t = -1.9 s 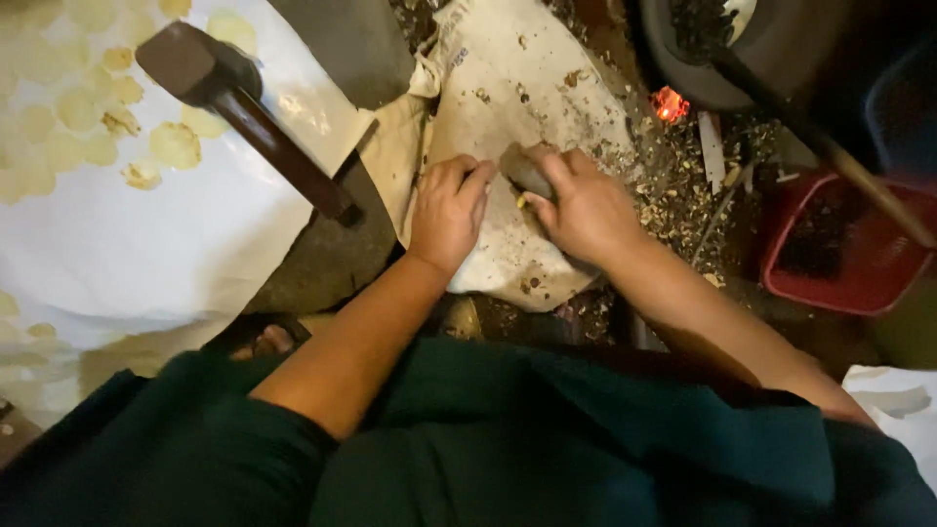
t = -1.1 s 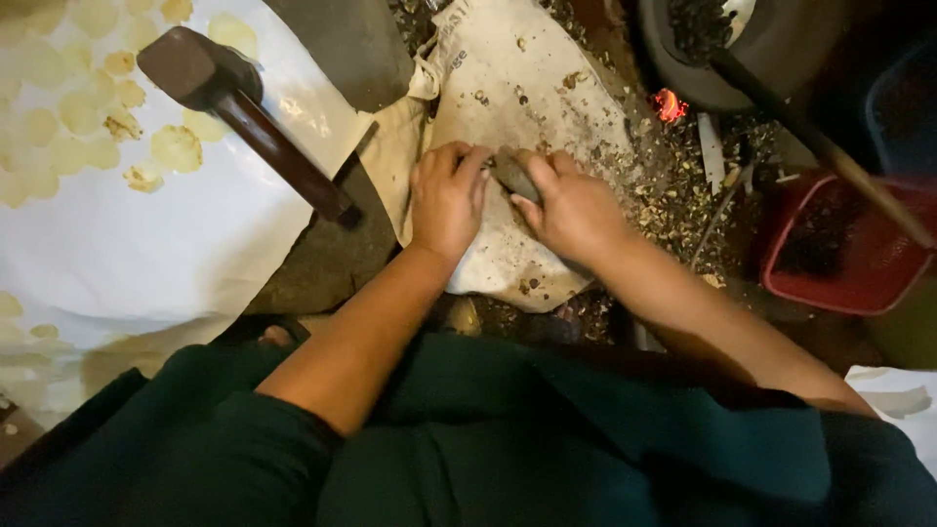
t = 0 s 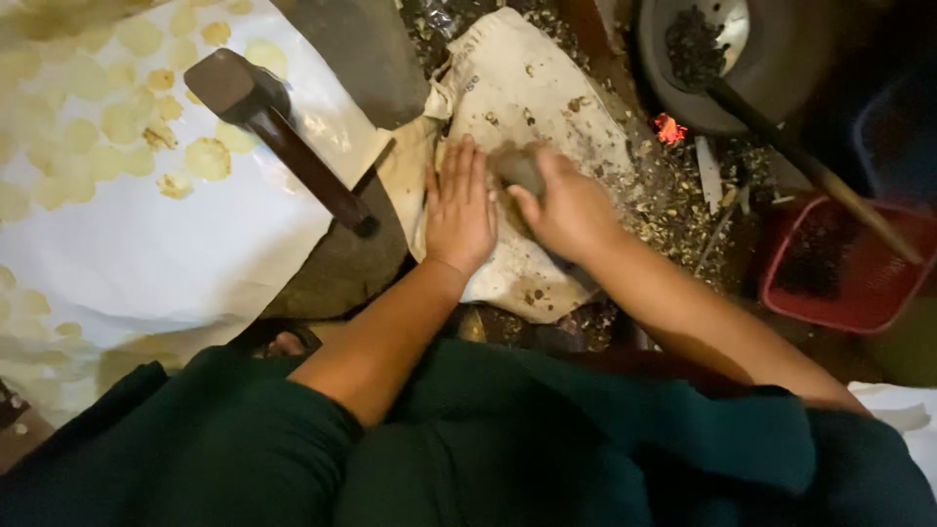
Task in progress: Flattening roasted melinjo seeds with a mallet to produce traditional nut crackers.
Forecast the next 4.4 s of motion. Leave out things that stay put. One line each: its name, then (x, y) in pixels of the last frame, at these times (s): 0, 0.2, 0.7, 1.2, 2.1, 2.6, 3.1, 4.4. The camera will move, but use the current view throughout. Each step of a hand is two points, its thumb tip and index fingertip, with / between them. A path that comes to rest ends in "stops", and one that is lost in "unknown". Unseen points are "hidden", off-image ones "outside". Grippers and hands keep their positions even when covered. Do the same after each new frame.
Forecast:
round grey stone: (517, 170) (538, 167) (571, 136) (585, 119) stops
handful of yellow melinjo kernels: (531, 209) (531, 209) (531, 209) (531, 209) (530, 192) (496, 175) (540, 201) (109, 100)
left hand: (490, 191)/(477, 145) (500, 191)/(483, 145) (497, 190)/(486, 141) (492, 185)/(491, 144) (508, 167)/(510, 157) (489, 155)/(500, 160) (526, 193)/(534, 188) (120, 55)/(145, 59)
right hand: (519, 191)/(533, 149) (532, 183)/(552, 145) (575, 173)/(572, 120) (560, 223)/(566, 213) (551, 219)/(554, 194) (543, 197)/(541, 181) (560, 209)/(555, 193) (450, 195)/(457, 165)

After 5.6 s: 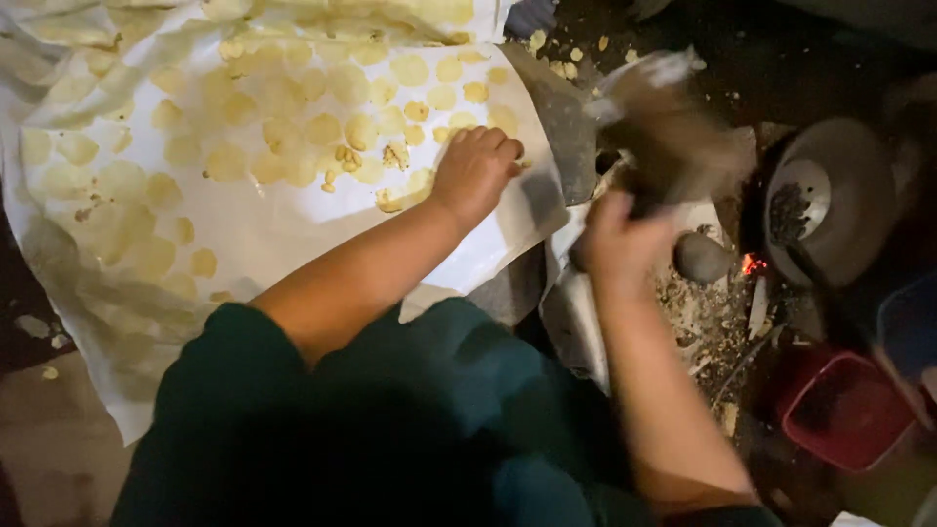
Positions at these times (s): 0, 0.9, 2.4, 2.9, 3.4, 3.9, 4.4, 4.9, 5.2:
brown square-headed mallet: (666, 135) (661, 123) (567, 177) (534, 175) (538, 146) (621, 138) (507, 164) (498, 147) (486, 191)
left hand: (508, 159)/(514, 148) (495, 181)/(508, 148) (460, 188)/(477, 151) (263, 144)/(266, 118) (332, 130)/(340, 115) (456, 205)/(459, 197) (330, 165)/(319, 139) (368, 150)/(361, 128) (384, 180)/(384, 170)
right hand: (603, 183)/(614, 181) (600, 183)/(610, 185) (540, 221)/(563, 200) (520, 214)/(554, 189) (526, 189)/(554, 181) (563, 204)/(573, 186) (503, 206)/(531, 187) (488, 195)/(516, 173) (487, 229)/(516, 210)

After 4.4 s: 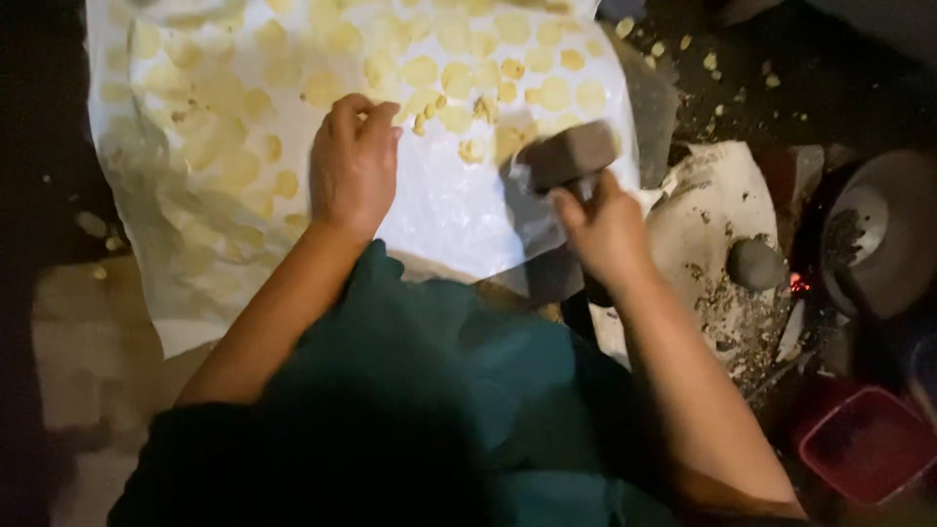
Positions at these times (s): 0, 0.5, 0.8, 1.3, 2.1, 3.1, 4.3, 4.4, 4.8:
brown square-headed mallet: (565, 158) (559, 139) (537, 182) (502, 186) (566, 132) (465, 146) (482, 120) (462, 156) (469, 156)
left hand: (394, 130)/(390, 102) (430, 121)/(429, 99) (444, 154)/(446, 144) (430, 162)/(430, 134) (441, 192)/(453, 161) (374, 165)/(372, 147) (365, 162)/(358, 145) (356, 182)/(337, 154) (334, 208)/(340, 179)
right hand: (553, 199)/(583, 185) (541, 186)/(571, 169) (532, 219)/(563, 206) (501, 229)/(530, 210) (545, 191)/(566, 167) (471, 197)/(496, 162) (466, 182)/(495, 155) (463, 189)/(491, 171) (464, 195)/(496, 171)

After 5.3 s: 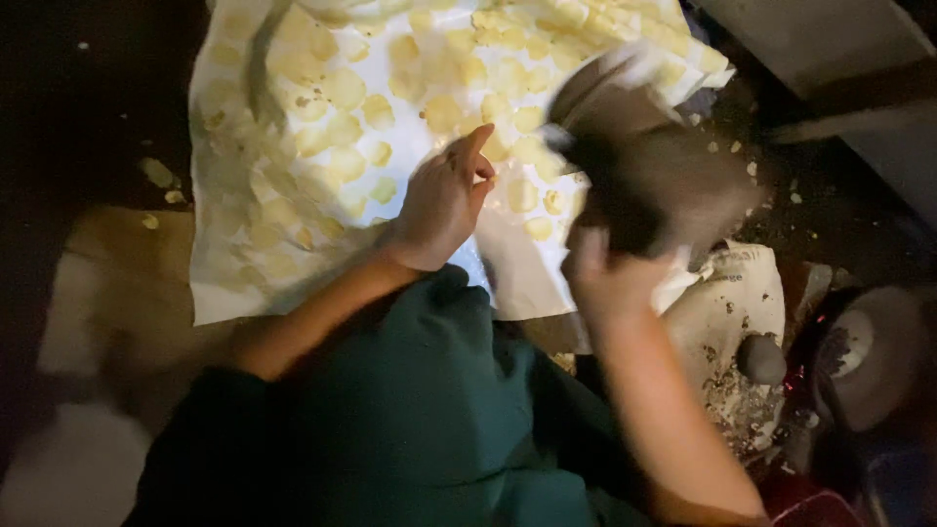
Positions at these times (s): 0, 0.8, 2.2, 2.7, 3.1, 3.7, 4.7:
brown square-headed mallet: (651, 161) (519, 197) (743, 281) stops
wooden-handled perforated ladle: (826, 392) (826, 392) (844, 438) (860, 452) (831, 436) (785, 418) (785, 418)
left hand: (489, 184)/(490, 130) (457, 173)/(459, 126) (427, 314)/(476, 273) (578, 413)/(619, 365) (585, 427)/(614, 371) (588, 404)/(621, 355) (797, 438)/(793, 423)
right hand: (581, 217)/(589, 198) (518, 238)/(548, 218) outside outside outside (850, 410)/(878, 418) (857, 413)/(851, 409)

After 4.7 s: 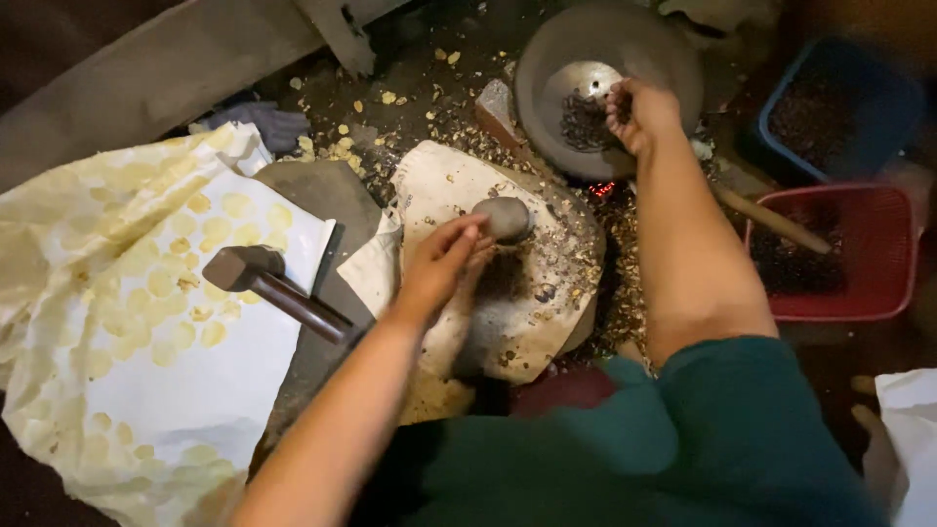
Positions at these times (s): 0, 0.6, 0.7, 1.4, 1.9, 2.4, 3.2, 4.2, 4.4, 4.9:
round grey stone: (504, 218) (504, 218) (504, 218) (517, 249) (530, 263) (527, 267) (518, 279) (483, 266) (508, 259) (495, 268)
handful of dark roasted melinjo seeds: (621, 105) (488, 279) (487, 282) (481, 269) (474, 272) (467, 269) (464, 272) (449, 277) (454, 277) (454, 271)
left hand: (480, 238)/(487, 222) (469, 269)/(465, 263) (495, 278)/(492, 265) (488, 282)/(481, 268) (475, 274)/(471, 265) (466, 275)/(464, 264) (466, 279)/(463, 266) (458, 287)/(449, 260) (456, 284)/(451, 270) (455, 277)/(453, 267)
right hand: (618, 81)/(613, 85) (553, 264)/(554, 269) (545, 232)/(543, 213) (505, 267)/(505, 232) (516, 271)/(522, 239) (514, 276)/(523, 242) (507, 290)/(503, 257) (477, 280)/(471, 245) (495, 271)/(498, 239) (485, 285)/(481, 251)

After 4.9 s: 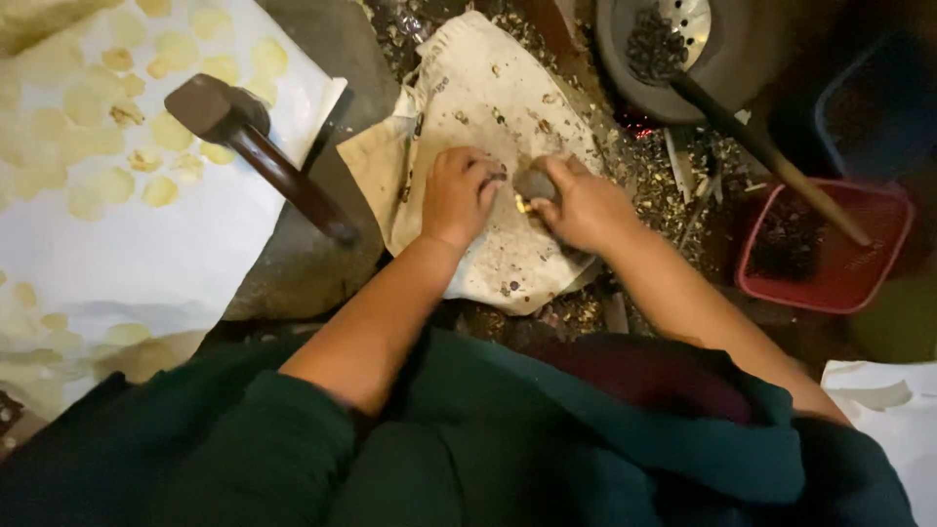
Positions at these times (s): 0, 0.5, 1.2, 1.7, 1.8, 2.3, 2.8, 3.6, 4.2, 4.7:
round grey stone: (536, 184) (545, 171) (509, 192) (526, 207) (537, 186) (530, 169) (502, 181) (485, 179) (496, 168) (560, 140)
handful of dark roasted melinjo seeds: (498, 176) (491, 180) (477, 185) (501, 198) (504, 185) (482, 183) hidden hidden hidden (506, 186)
left hand: (496, 183)/(499, 171) (486, 192)/(492, 171) (478, 195)/(478, 166) (497, 196)/(493, 184) (503, 200)/(499, 186) (475, 192)/(487, 172) (471, 194)/(471, 166) (482, 203)/(456, 158) (487, 206)/(464, 155) (482, 202)/(461, 151)
right hand: (532, 203)/(538, 162) (541, 194)/(554, 154) (515, 208)/(516, 163) (523, 222)/(532, 183) (532, 209)/(543, 171) (526, 187)/(537, 149) (510, 204)/(512, 154) (499, 194)/(495, 149) (509, 193)/(510, 147) (537, 207)/(537, 191)

